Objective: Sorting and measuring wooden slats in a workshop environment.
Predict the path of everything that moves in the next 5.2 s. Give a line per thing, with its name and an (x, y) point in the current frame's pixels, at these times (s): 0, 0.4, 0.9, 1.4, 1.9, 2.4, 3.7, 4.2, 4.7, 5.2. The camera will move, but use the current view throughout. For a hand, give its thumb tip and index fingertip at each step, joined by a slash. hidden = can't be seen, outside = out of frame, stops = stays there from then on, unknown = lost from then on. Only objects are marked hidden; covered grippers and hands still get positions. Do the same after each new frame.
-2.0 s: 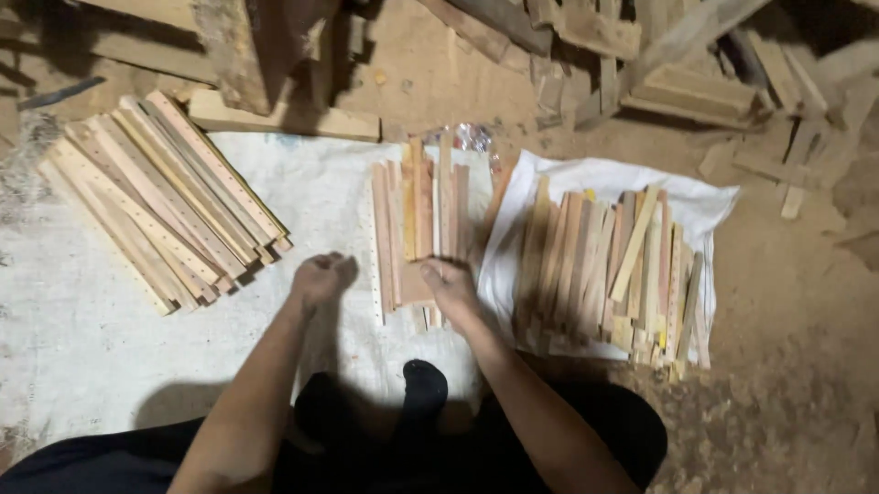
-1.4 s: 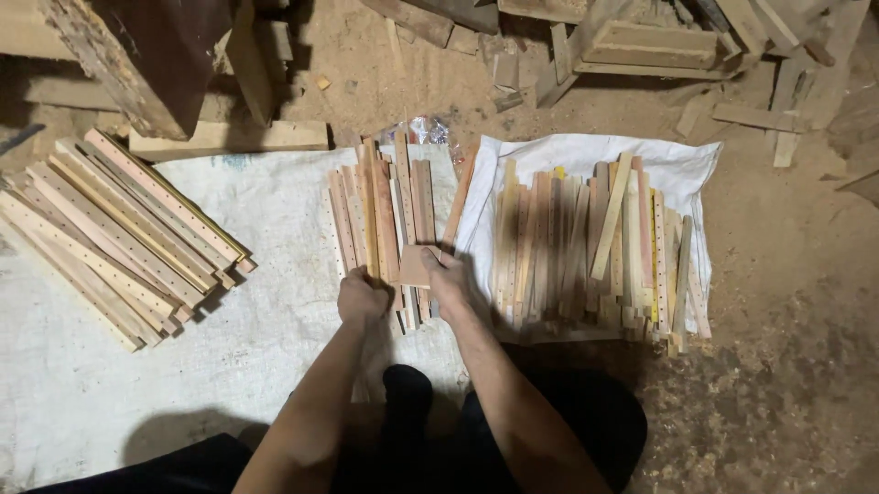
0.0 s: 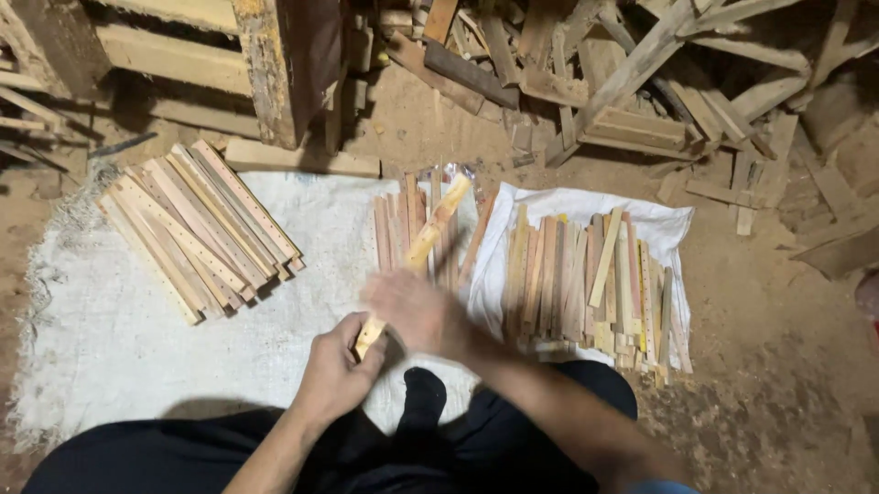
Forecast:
yellow wooden slat with holes: (416, 258) (407, 282) (413, 278) (408, 283) (418, 273) (413, 279) (418, 285) (435, 264) (413, 279) (408, 292)
left hand: (382, 345)/(387, 329) (381, 349)/(385, 336) (378, 352)/(383, 339) (368, 336)/(368, 324) (359, 327)/(360, 330) (350, 334)/(355, 320) (371, 340)/(360, 335) (366, 324)/(363, 315) (347, 323)/(343, 319) (338, 315)/(335, 314)
right hand: (372, 301)/(375, 297) (394, 280)/(387, 280) (452, 216)/(436, 210) (411, 261)/(415, 287) (438, 255)/(422, 252) (454, 242)/(435, 235) (448, 247)/(443, 242) (389, 292)/(383, 288) (424, 269)/(425, 275) (432, 271)/(445, 286)

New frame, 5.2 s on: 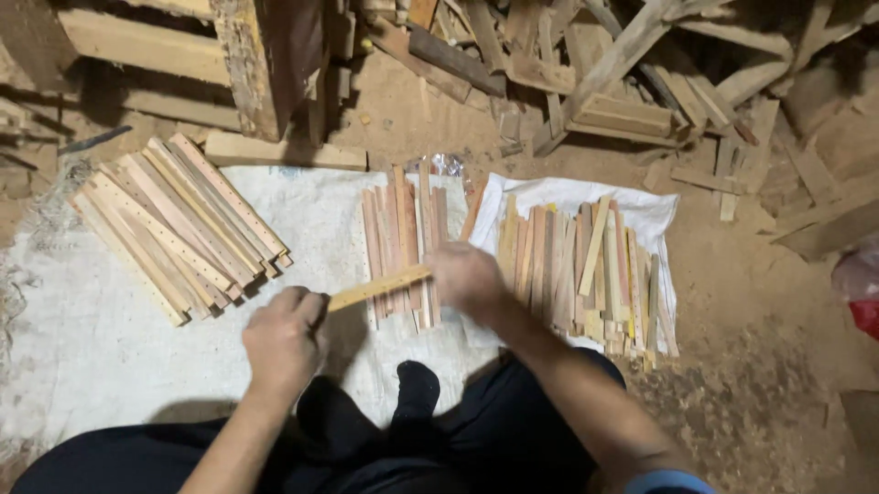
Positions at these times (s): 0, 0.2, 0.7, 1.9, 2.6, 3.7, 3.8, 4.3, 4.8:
yellow wooden slat with holes: (397, 281) (399, 278) (261, 268) (401, 275) (406, 246) (410, 258) (400, 268) (409, 274) (408, 256)
left hand: (326, 307)/(323, 305) (327, 306)/(324, 300) (366, 263)/(356, 250) (379, 338)/(360, 358) (365, 317)/(360, 331) (365, 320)/(350, 318) (365, 324)/(350, 321) (357, 336)/(354, 324) (367, 327)/(365, 325)
right hand: (421, 260)/(435, 274) (418, 269)/(413, 273) (404, 251)/(400, 248) (408, 253)/(398, 235) (385, 279)/(371, 265) (368, 287)/(362, 277) (412, 259)/(404, 251) (445, 234)/(431, 232) (357, 314)/(345, 296)

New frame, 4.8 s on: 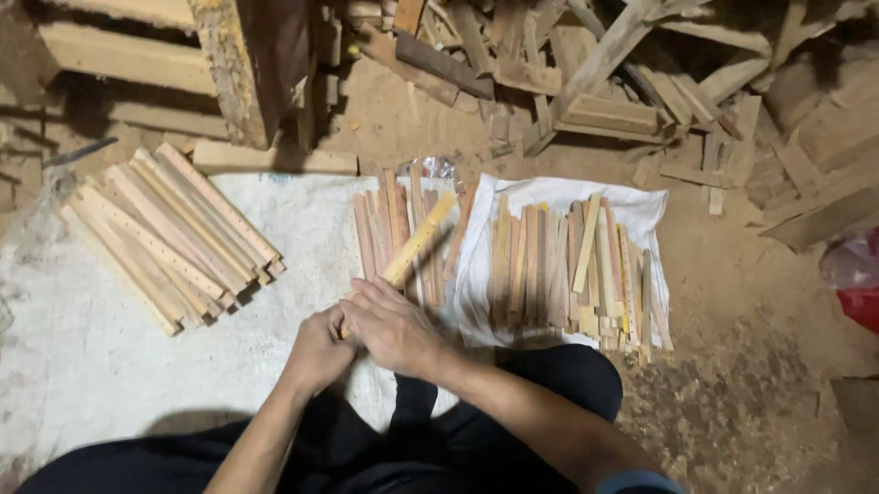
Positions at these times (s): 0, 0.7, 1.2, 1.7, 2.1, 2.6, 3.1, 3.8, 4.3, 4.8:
yellow wooden slat with holes: (401, 263) (390, 274) (386, 275) (195, 231) (313, 278) (392, 278) (398, 276) (393, 287) (385, 287) (379, 303)
left hand: (362, 336)/(360, 334) (328, 334)/(329, 316) (317, 332)/(318, 312) (299, 270)/(303, 253) (297, 284)/(296, 272) (355, 341)/(352, 331) (368, 341)/(371, 330) (363, 329)/(384, 362) (355, 336)/(369, 381) (358, 338)/(371, 386)
right hand: (351, 323)/(338, 306) (427, 227)/(419, 222) (418, 248)/(410, 244) (442, 225)/(434, 235) (420, 242)/(420, 231) (439, 218)/(434, 204) (393, 274)/(388, 286) (404, 270)/(393, 267) (388, 301)/(378, 275) (415, 243)/(399, 233)

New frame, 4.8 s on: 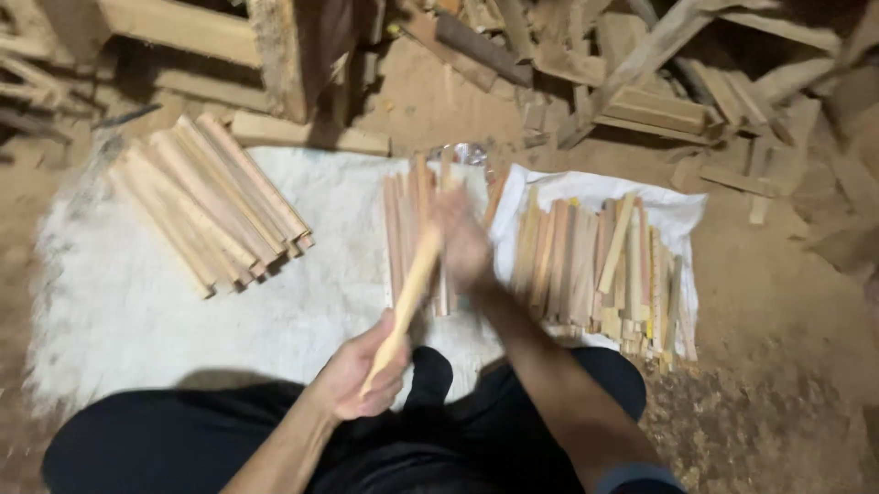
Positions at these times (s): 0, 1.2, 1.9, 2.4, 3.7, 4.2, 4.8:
yellow wooden slat with holes: (413, 288) (237, 173) (256, 186) stops
pinkish wooden slat with holes: (430, 209) (430, 209) (430, 209) (438, 230) (436, 238) (438, 259) (446, 233)
left hand: (390, 320)/(400, 368) (280, 217)/(277, 220) (423, 281)/(425, 280) (449, 284)/(439, 281) (405, 325)/(405, 317) (396, 329)/(397, 326) (394, 303)/(389, 299)
right hand: (450, 233)/(435, 222) (287, 218)/(295, 238) (457, 266)/(456, 281) (464, 253)/(459, 264) (416, 261)/(407, 259) (485, 192)/(473, 188) (426, 277)/(415, 256)

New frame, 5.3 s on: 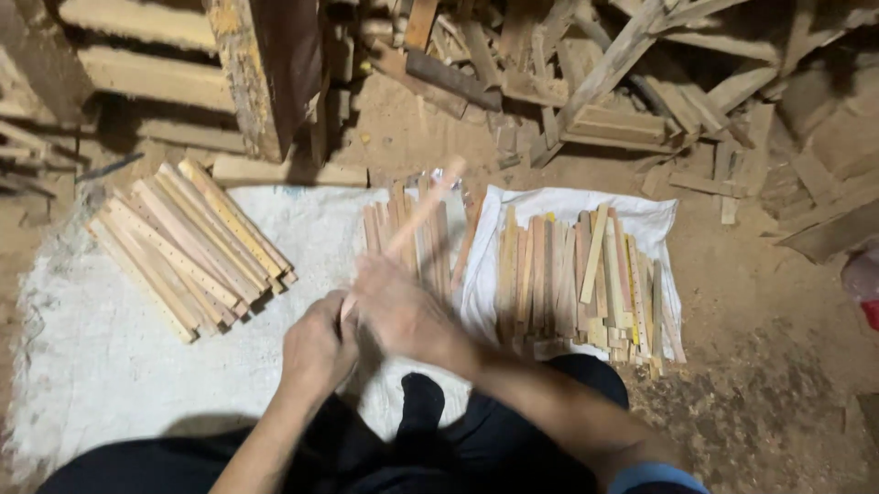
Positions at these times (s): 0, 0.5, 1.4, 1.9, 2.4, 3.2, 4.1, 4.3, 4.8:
pinkish wooden slat with holes: (401, 243) (408, 254) (412, 264) (406, 263) (403, 278) (413, 254) (411, 255) (402, 270) (398, 275)
left hand: (354, 316)/(350, 312) (359, 324)/(357, 329) (344, 321)/(344, 328) (364, 329)/(360, 326) (352, 339)/(347, 329) (367, 324)/(365, 315) (371, 335)/(374, 343) (364, 332)/(370, 330) (347, 337)/(356, 324)
right hand: (359, 298)/(339, 277) (371, 273)/(368, 285) (364, 295)/(359, 291) (385, 287)/(385, 284) (429, 234)/(414, 244) (388, 300)/(380, 290) (367, 301)/(353, 298) (418, 235)/(404, 222) (425, 232)/(406, 231)

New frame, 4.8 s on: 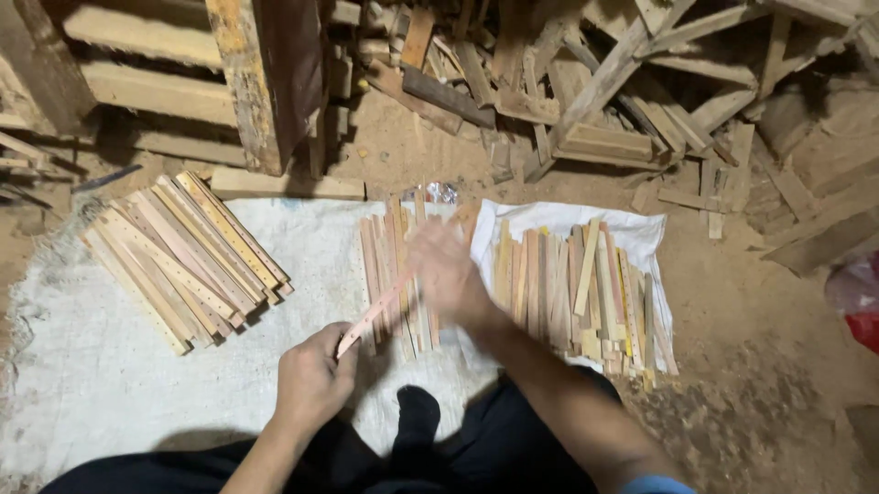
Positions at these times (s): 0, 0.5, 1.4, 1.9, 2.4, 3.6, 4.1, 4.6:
pinkish wooden slat with holes: (400, 285) (399, 279) (277, 246) (354, 214) (354, 219) (403, 303) (414, 295) (407, 283)
brown sandpaper piece: hidden hidden (419, 279) (397, 290) (407, 297) (479, 231) hidden hidden
left hand: (349, 347)/(358, 334) (328, 335)/(330, 340) (348, 295)/(337, 298) (394, 285)/(387, 285) (393, 287)/(390, 297) (367, 365)/(365, 382) (380, 361)/(371, 372) (358, 351)/(344, 363)
right hand: (429, 243)/(410, 242) (409, 267)/(402, 272) (427, 263)/(419, 257) (411, 271)/(400, 266) (398, 277)/(393, 272) (484, 227)/(481, 209) (443, 268)/(443, 240) (446, 249)/(439, 238)

